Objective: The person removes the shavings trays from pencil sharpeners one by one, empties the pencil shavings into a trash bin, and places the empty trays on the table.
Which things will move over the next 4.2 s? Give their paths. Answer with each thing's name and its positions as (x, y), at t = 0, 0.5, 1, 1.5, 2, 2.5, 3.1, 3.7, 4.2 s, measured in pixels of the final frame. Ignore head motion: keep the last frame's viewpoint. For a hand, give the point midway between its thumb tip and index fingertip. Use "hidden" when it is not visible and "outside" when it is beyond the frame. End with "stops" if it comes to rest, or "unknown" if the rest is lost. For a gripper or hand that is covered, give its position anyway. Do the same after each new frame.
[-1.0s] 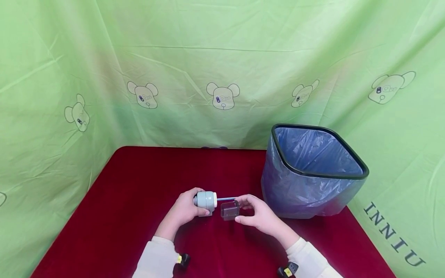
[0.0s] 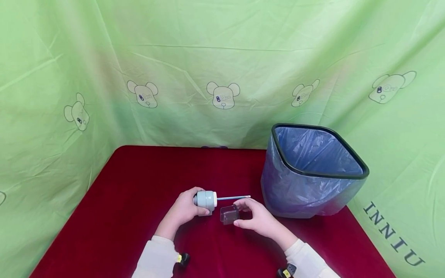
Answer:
right hand: (238, 216) (238, 217) (238, 219) (238, 220) (241, 220) (242, 221) stops

